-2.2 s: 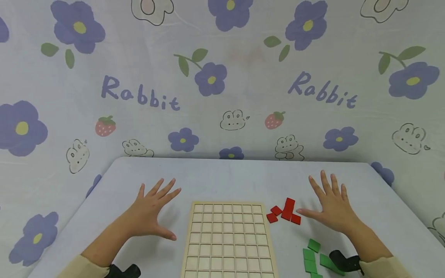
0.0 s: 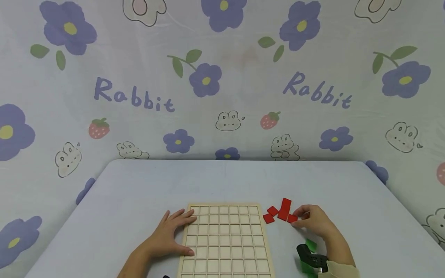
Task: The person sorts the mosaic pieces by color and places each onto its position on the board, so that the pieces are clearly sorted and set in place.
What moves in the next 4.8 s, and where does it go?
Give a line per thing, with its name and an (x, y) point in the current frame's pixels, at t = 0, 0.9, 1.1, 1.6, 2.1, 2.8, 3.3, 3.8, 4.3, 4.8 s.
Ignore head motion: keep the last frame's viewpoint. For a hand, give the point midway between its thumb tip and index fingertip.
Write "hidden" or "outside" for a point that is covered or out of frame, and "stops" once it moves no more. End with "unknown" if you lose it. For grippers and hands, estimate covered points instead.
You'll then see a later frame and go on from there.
red square mosaic tile: (292, 219) (293, 217) (291, 213) (280, 210) (268, 210) (246, 206) (223, 217) (205, 220) (199, 223) (194, 223)
right hand: (290, 212) (291, 207) (289, 204) (280, 202) (268, 200) (249, 198) (228, 207) (212, 210) (206, 213) (201, 212)

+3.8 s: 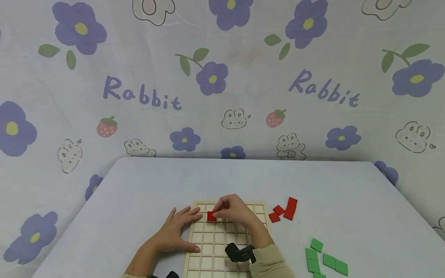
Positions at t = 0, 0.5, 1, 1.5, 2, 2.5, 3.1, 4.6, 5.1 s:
red square mosaic tile: (211, 216) (205, 219) (200, 220) (200, 222) (198, 223) stops
right hand: (218, 207) (212, 210) (207, 209) (208, 210) (207, 213) (206, 214) (206, 213) (266, 200) (272, 207)

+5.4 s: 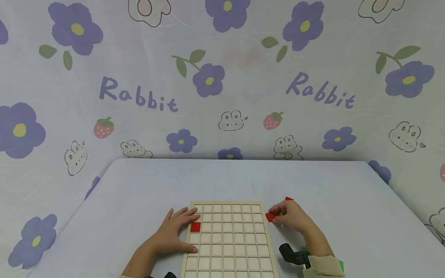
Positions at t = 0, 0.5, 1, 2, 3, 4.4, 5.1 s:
red square mosaic tile: (270, 217) (272, 216) (273, 216) (269, 216) (245, 213) (216, 215) (206, 222)
right hand: (270, 210) (271, 209) (273, 208) (269, 207) (247, 204) (221, 206) (212, 211)

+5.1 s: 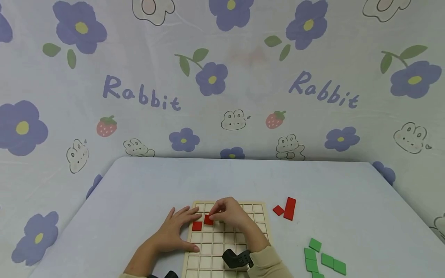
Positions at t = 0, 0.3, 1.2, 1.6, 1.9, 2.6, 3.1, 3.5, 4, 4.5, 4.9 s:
right hand: (215, 209) (214, 211) (213, 215) (214, 215) (213, 215) (220, 208) (236, 203) (248, 201) (259, 199) (268, 199) (272, 198)

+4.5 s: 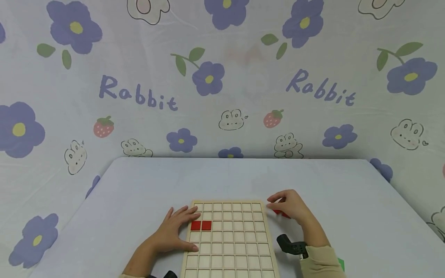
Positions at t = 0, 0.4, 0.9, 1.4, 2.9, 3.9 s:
red square mosaic tile: (277, 212) (277, 212) (276, 210) (276, 208) (274, 210) (265, 208)

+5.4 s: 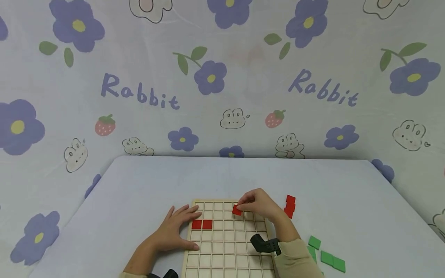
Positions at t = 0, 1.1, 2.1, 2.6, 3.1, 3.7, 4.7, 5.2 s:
red square mosaic tile: (237, 210) (222, 215) (216, 224) stops
right hand: (240, 201) (226, 205) (221, 213) (223, 213) (222, 213) (227, 209) (251, 206) (264, 207)

